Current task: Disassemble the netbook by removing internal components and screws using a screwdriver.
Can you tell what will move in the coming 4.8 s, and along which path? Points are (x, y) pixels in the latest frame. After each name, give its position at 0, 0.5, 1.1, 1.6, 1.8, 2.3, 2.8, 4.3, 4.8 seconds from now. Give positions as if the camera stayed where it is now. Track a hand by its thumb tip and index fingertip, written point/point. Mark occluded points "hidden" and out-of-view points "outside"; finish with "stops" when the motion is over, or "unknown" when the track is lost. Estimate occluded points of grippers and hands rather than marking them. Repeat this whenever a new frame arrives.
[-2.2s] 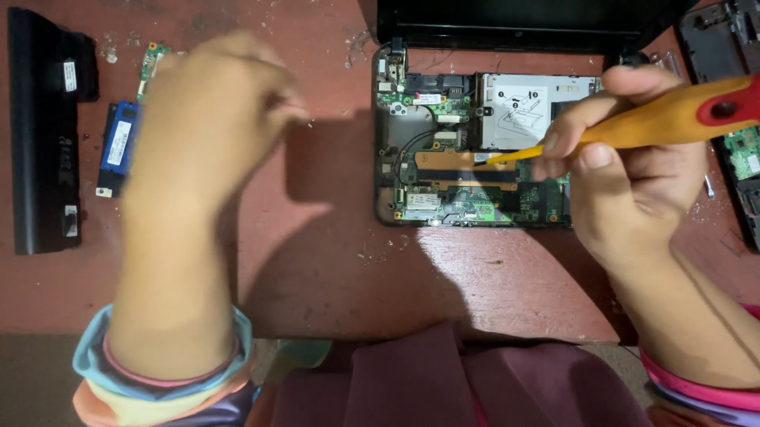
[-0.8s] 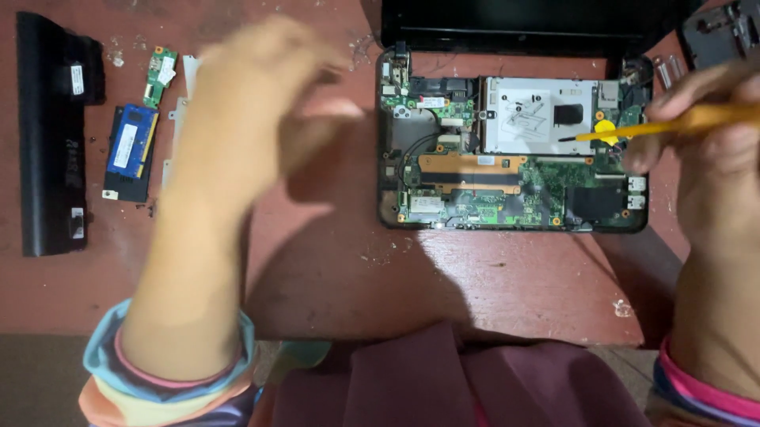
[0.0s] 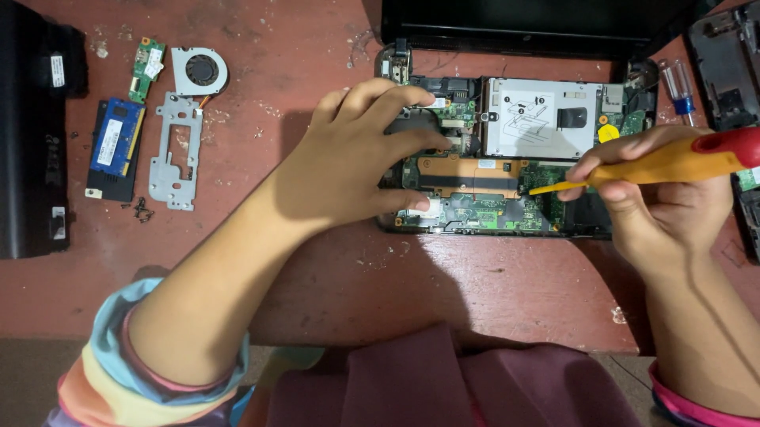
yellow screwdriver with red cap: (659, 166) (631, 185) (638, 188) (639, 161) (637, 142) (651, 172) (635, 152) (647, 194) (644, 154)
right hand: (607, 184)/(627, 156) (564, 204)/(588, 176) (580, 189)/(604, 174) (572, 175)/(593, 156) (581, 161)/(593, 139) (593, 172)/(601, 154) (578, 177)/(609, 120) (589, 190)/(604, 176) (586, 176)/(618, 129)

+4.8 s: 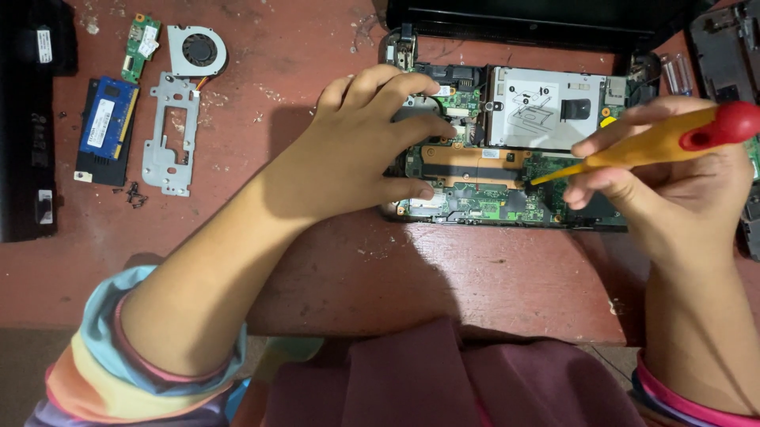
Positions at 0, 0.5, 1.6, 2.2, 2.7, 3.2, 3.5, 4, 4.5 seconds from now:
yellow screwdriver with red cap: (647, 147) (653, 164) (659, 160) (651, 140) (675, 133) (661, 139) (664, 136) (659, 130) (652, 128)
left hand: (424, 197)/(443, 138) (424, 198)/(442, 138) (425, 198)/(443, 137) (427, 197)/(444, 138) (444, 197)/(461, 143) (492, 194)/(486, 186) (374, 114)/(378, 42) (250, 96)/(250, 86) (239, 100)/(245, 97)
right hand: (589, 169)/(622, 123) (605, 173)/(625, 161) (612, 163)/(631, 144) (599, 157)/(625, 121) (659, 133)/(688, 104) (636, 146)/(663, 116) (645, 143)/(673, 113) (640, 136)/(668, 108) (639, 131)/(668, 105)

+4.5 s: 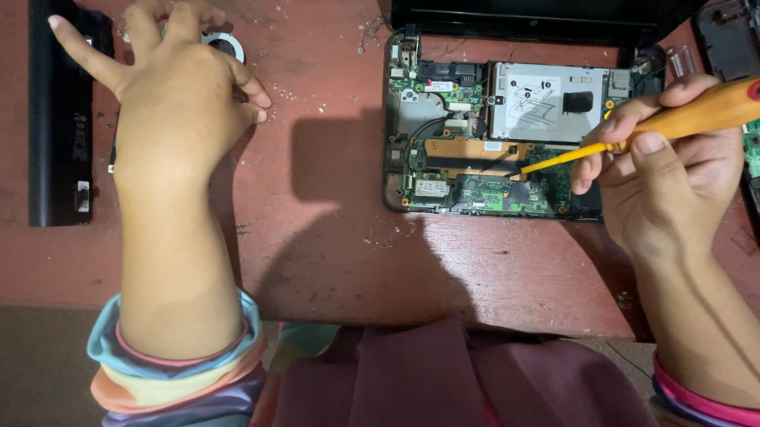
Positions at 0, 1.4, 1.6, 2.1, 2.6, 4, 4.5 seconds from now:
yellow screwdriver with red cap: (653, 128) (649, 131) (650, 132) (643, 141) (635, 140) (634, 133) (634, 132)
small wireless card with white label: (431, 189) (431, 189) (431, 189) (435, 191) (433, 182) (272, 103) (272, 105)
left hand: (256, 109)/(262, 106) (409, 161)/(428, 136) (433, 199)/(449, 166) (447, 184)/(423, 183) (437, 162)/(429, 153) (277, 83)/(267, 89) (274, 83)/(265, 94)
right hand: (639, 131)/(669, 106) (639, 132)/(669, 111) (642, 134)/(671, 114) (616, 147)/(647, 123) (609, 143)/(637, 121) (609, 138)/(638, 114) (608, 135)/(636, 114)

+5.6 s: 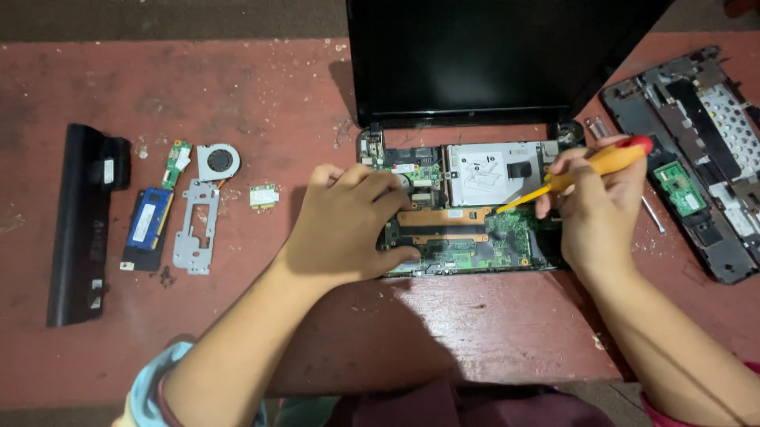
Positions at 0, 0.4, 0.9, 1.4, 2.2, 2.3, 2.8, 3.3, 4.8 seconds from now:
yellow screwdriver with red cap: (576, 176) (567, 177) (560, 184) (556, 181) (561, 178) (562, 178) (575, 168) (603, 194) (650, 149)
copper heatsink plate with black stripe: (443, 225) (441, 223) (400, 204) (267, 245) (266, 238) (267, 236) (261, 231) (246, 240) (246, 240)
left hand: (417, 256)/(406, 205) (412, 250)/(400, 212) (369, 212)/(366, 192) (242, 272)/(219, 238) (330, 316)/(276, 244) (328, 315)/(275, 242) (340, 313)/(282, 225) (398, 230)/(385, 213) (380, 218)/(359, 228)
right hand: (579, 160)/(602, 149) (568, 169)/(587, 154) (564, 171)/(583, 155) (561, 169)/(581, 153) (565, 165)/(581, 150) (565, 165)/(582, 149) (581, 155)/(603, 139) (608, 182)/(641, 180) (680, 149)/(664, 135)

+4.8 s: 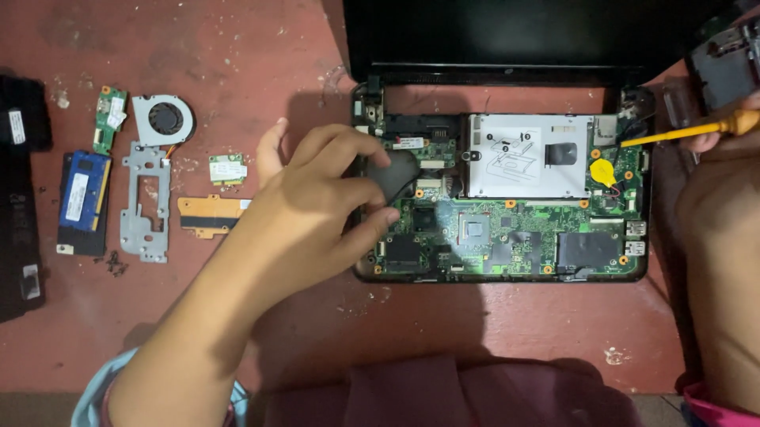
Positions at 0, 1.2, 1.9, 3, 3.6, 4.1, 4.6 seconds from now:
yellow screwdriver with red cap: (730, 125) (643, 146) (568, 110) (555, 103) (572, 124) (565, 168) (547, 220)
left hand: (394, 216)/(367, 225) (417, 196)/(408, 168) (444, 213)/(404, 166) (438, 197)/(404, 172) (404, 179)/(402, 166) (401, 173)/(404, 158) (400, 166)/(414, 147)
right hand: outside/(753, 107) (680, 146)/(655, 150) (580, 92)/(606, 76) (553, 84)/(575, 70) (577, 106)/(615, 74) (549, 155)/(600, 140) (522, 225)/(545, 198)

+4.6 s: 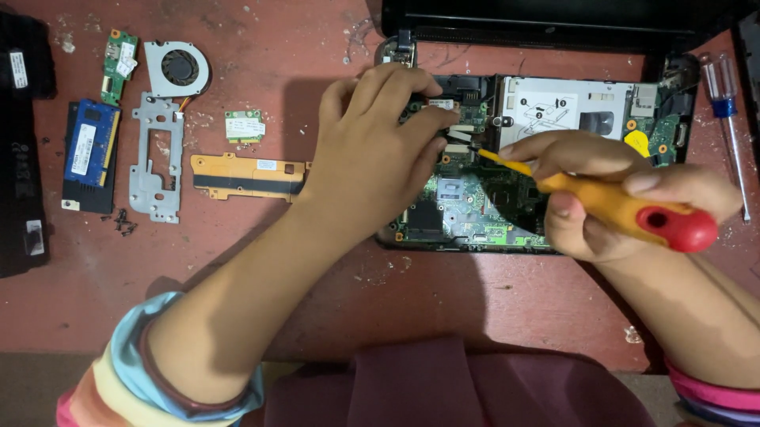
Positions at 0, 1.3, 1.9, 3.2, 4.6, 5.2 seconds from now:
yellow screwdriver with red cap: (596, 196) (575, 222) (575, 217) (602, 194) (609, 175) (686, 71)
left hand: (432, 139)/(450, 118) (436, 136)/(452, 116) (434, 132)/(452, 109) (432, 131)/(452, 108) (424, 132)/(467, 122) (439, 109)/(469, 132)
right hand: (565, 201)/(599, 170) (535, 237)/(616, 231) (536, 230)/(626, 223) (561, 199)/(564, 167) (578, 174)/(657, 169) (747, 43)/outside

